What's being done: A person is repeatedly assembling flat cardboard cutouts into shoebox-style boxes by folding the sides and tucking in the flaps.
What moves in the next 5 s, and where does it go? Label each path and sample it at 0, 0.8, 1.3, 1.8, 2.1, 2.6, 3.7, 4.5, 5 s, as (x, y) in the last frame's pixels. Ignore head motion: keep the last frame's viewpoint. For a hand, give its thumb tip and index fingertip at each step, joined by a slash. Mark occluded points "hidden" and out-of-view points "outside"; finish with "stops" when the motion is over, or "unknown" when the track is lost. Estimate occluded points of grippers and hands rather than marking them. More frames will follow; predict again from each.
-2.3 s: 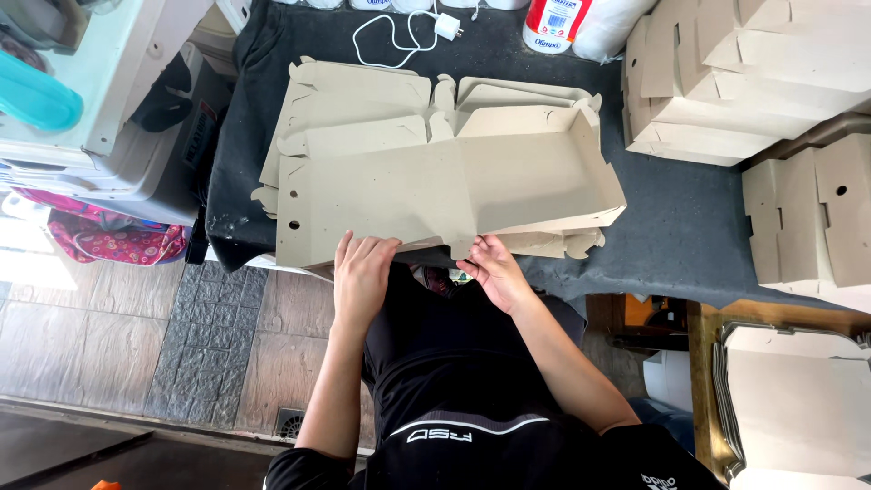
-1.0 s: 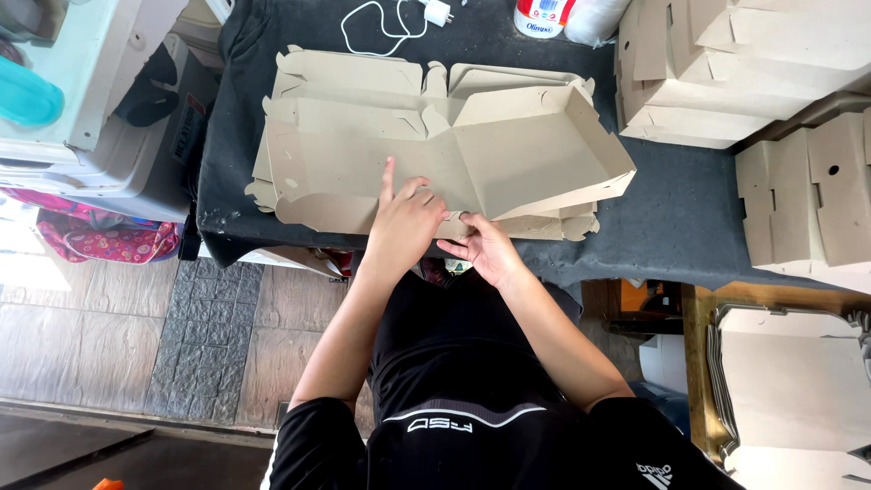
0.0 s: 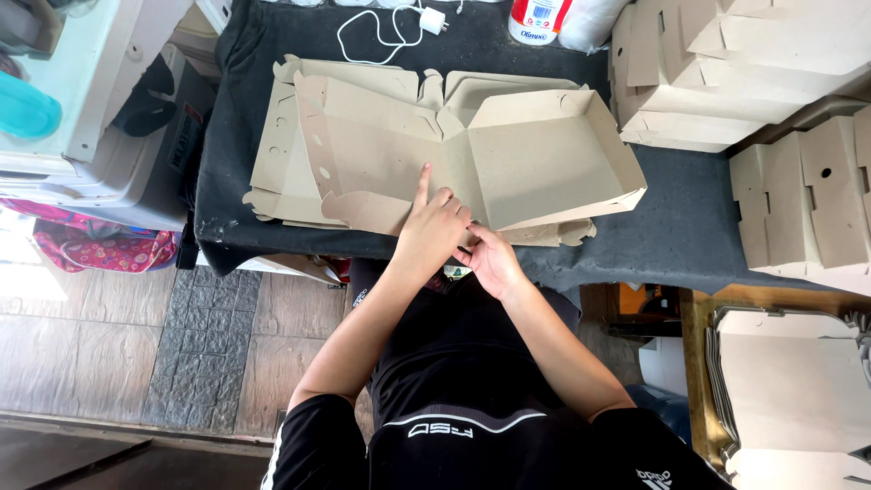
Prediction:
brown cardboard box cutout: (465, 161) (479, 161) (490, 158) (493, 156) (500, 156) (513, 153) stops
left hand: (467, 224)/(456, 220) (463, 228)/(450, 219) (480, 219)/(454, 183) (495, 226)/(484, 197) (503, 231)/(503, 205) (510, 241)/(520, 219) (507, 242)/(509, 216) (508, 249)/(511, 231) (504, 245)/(503, 226)
right hand: (472, 227)/(466, 228) (493, 227)/(474, 230) (493, 237)/(473, 246) (504, 255)/(494, 279) (540, 233)/(534, 223) (524, 228)/(532, 201) (528, 233)/(522, 214) (532, 225)/(531, 210) (525, 229)/(520, 210)

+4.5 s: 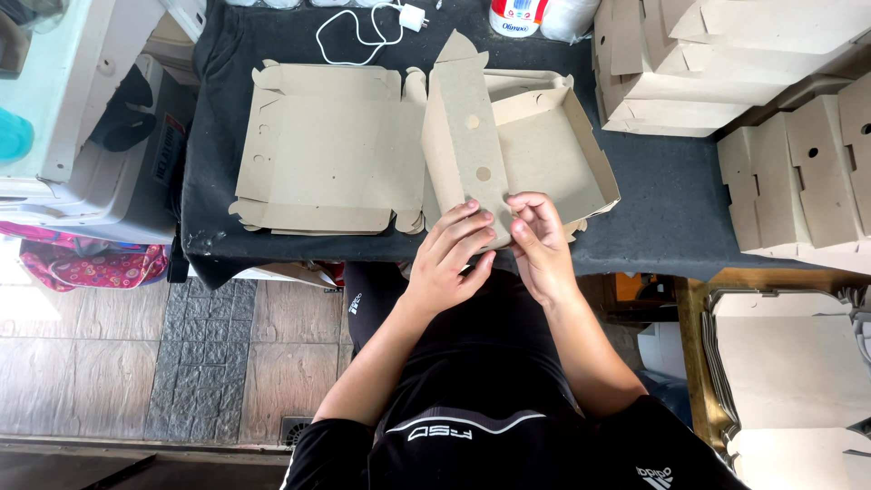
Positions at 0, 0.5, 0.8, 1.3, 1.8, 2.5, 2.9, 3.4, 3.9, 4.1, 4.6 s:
brown cardboard box cutout: (501, 152) (498, 154) (496, 153) (482, 165) (491, 162) (495, 165) (493, 170) (493, 169) (480, 170) (473, 174) (465, 179)
left hand: (496, 248)/(498, 230) (492, 244)/(490, 225) (505, 238)/(485, 207) (499, 253)/(481, 224) (507, 262)/(496, 240) (510, 265)/(500, 242) (508, 260)/(496, 237) (504, 261)/(493, 237) (474, 242)/(449, 216) (451, 233)/(413, 206) (427, 239)/(386, 218)
right hand: (520, 222)/(518, 206) (514, 225)/(508, 207) (499, 236)/(496, 192) (513, 126)/(506, 104) (501, 50)/(496, 26) (503, 91)/(489, 43) (489, 98)/(490, 78) (489, 99)/(492, 78) (526, 118)/(523, 108) (563, 135)/(567, 120) (564, 161)/(563, 140)

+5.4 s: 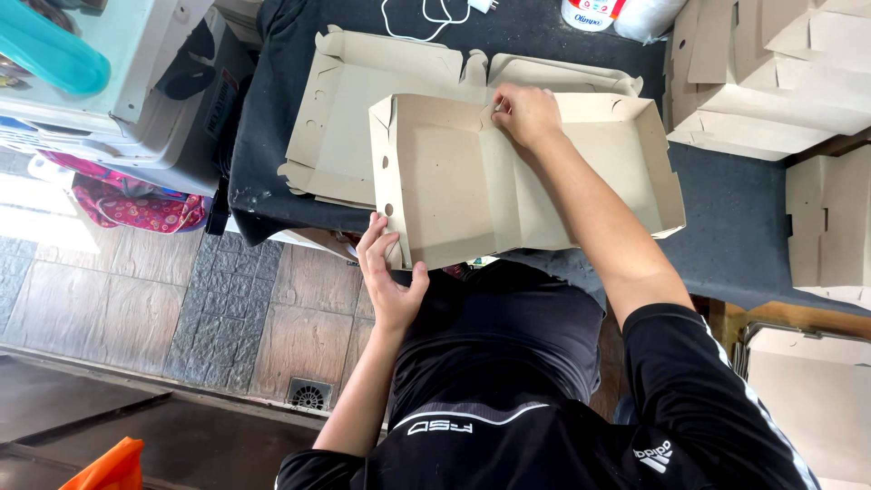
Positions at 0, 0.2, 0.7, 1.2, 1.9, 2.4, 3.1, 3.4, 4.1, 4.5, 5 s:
brown cardboard box cutout: (510, 177) (514, 180) (520, 181) (532, 180) (539, 180) (572, 170) (591, 167) (583, 168) (572, 157) (555, 154) (553, 175)
left hand: (416, 262)/(397, 237) (414, 267)/(396, 240) (421, 250)/(398, 228) (467, 244)/(455, 217) (499, 233)/(485, 208) (539, 234)/(523, 194) (607, 243)/(622, 208) (611, 250)/(640, 215) (590, 230)/(602, 191) (579, 227)/(604, 211) (605, 272)/(588, 263)
right hand: (500, 115)/(498, 109) (505, 120)/(501, 113) (514, 124)/(503, 123) (534, 121)/(516, 130) (537, 124)/(521, 117) (674, 152)/(683, 136) (670, 229)/(679, 195) (639, 238)/(659, 194) (614, 252)/(642, 199) (596, 249)/(620, 213) (624, 198)/(649, 176)

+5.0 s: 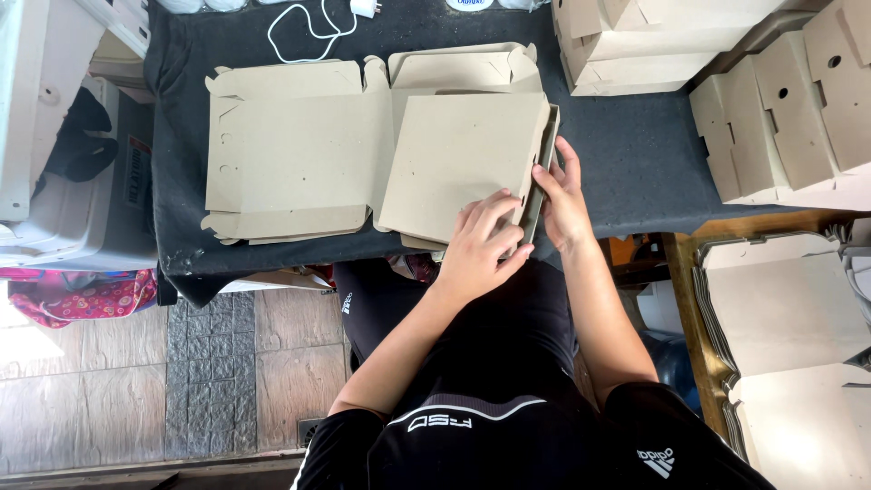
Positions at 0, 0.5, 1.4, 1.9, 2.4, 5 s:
brown cardboard box cutout: (465, 163) (468, 171) (465, 170) (459, 156) (576, 110) hidden
left hand: (534, 244)/(517, 240) (535, 269)/(528, 244) (491, 262)/(487, 211) (392, 224)/(369, 187) (501, 253)/(473, 130) (554, 69)/(564, 28)
right hand: (540, 167)/(559, 140) (544, 173)/(558, 145) (516, 237)/(519, 179) (559, 219)/(566, 177) (700, 195)/(727, 149) outside

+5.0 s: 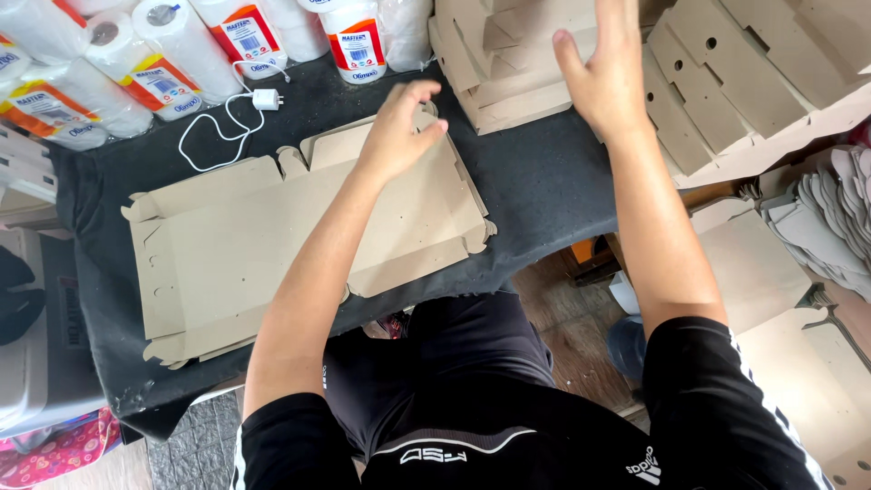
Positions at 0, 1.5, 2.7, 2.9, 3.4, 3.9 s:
brown cardboard box cutout: (310, 231) (318, 253) (313, 253) (313, 254) (318, 267) (319, 268)
left hand: (442, 125)/(439, 89) (424, 254)/(429, 250) (438, 268)/(444, 260) (438, 276)/(444, 269) (436, 322)/(444, 316) (435, 332)/(443, 328)
right hand: (564, 29)/outside (468, 225)/(469, 203) (446, 253)/(465, 224) (457, 244)/(470, 218) (467, 191)/(478, 178) (479, 186)/(479, 176)

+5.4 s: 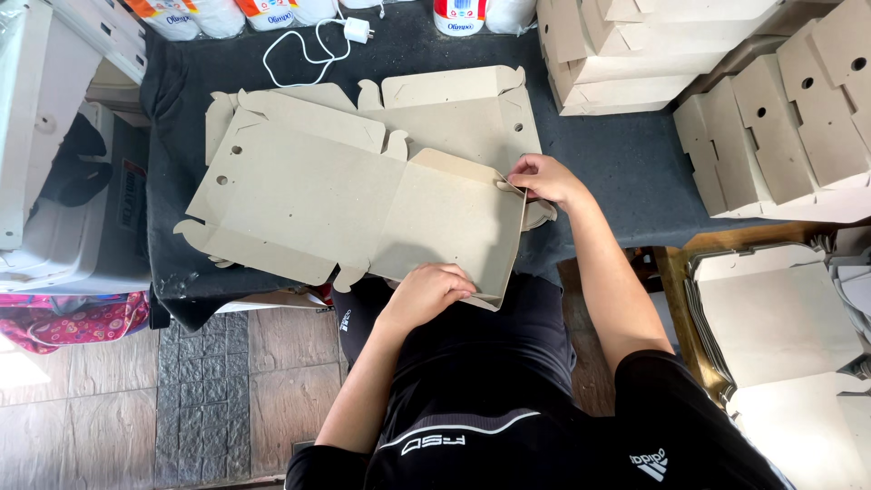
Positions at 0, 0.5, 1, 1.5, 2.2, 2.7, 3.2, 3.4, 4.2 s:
brown cardboard box cutout: (370, 207) (378, 204) (394, 197) (416, 196) (420, 177) (417, 181) (419, 178) (421, 177) (423, 170)
left hand: (468, 293)/(475, 294) (482, 271)/(494, 268) (506, 227)/(517, 221) (516, 239)/(524, 212) (370, 276)/(368, 254) (364, 263)/(366, 259) (372, 241)/(373, 239) (375, 237)/(377, 235) (398, 232)/(399, 230)
right hand: (509, 181)/(509, 176) (546, 163)/(547, 150) (536, 244)/(525, 229) (485, 257)/(486, 223) (480, 213)/(486, 198) (451, 221)/(448, 213) (457, 209)/(459, 204) (458, 207)/(462, 201) (440, 217)/(462, 203)

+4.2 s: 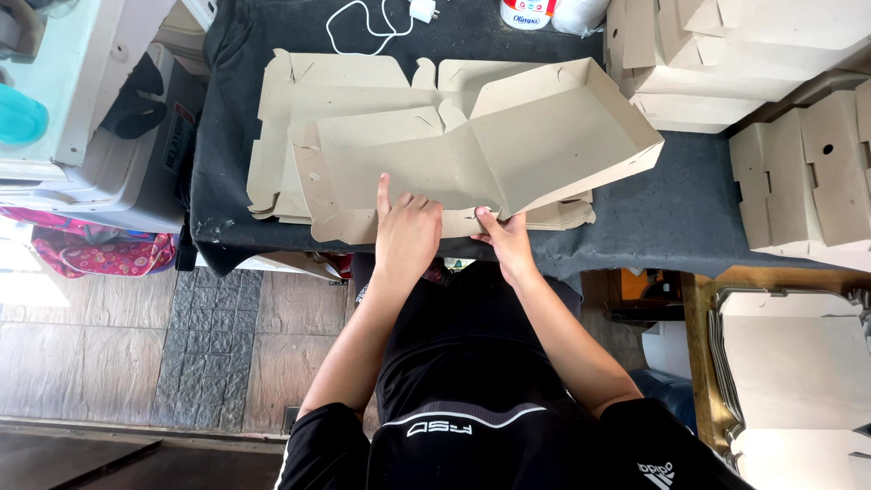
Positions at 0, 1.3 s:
left hand: (436, 213)/(436, 212) (438, 221)/(389, 181)
right hand: (478, 206)/(500, 196) (510, 223)/(502, 233)

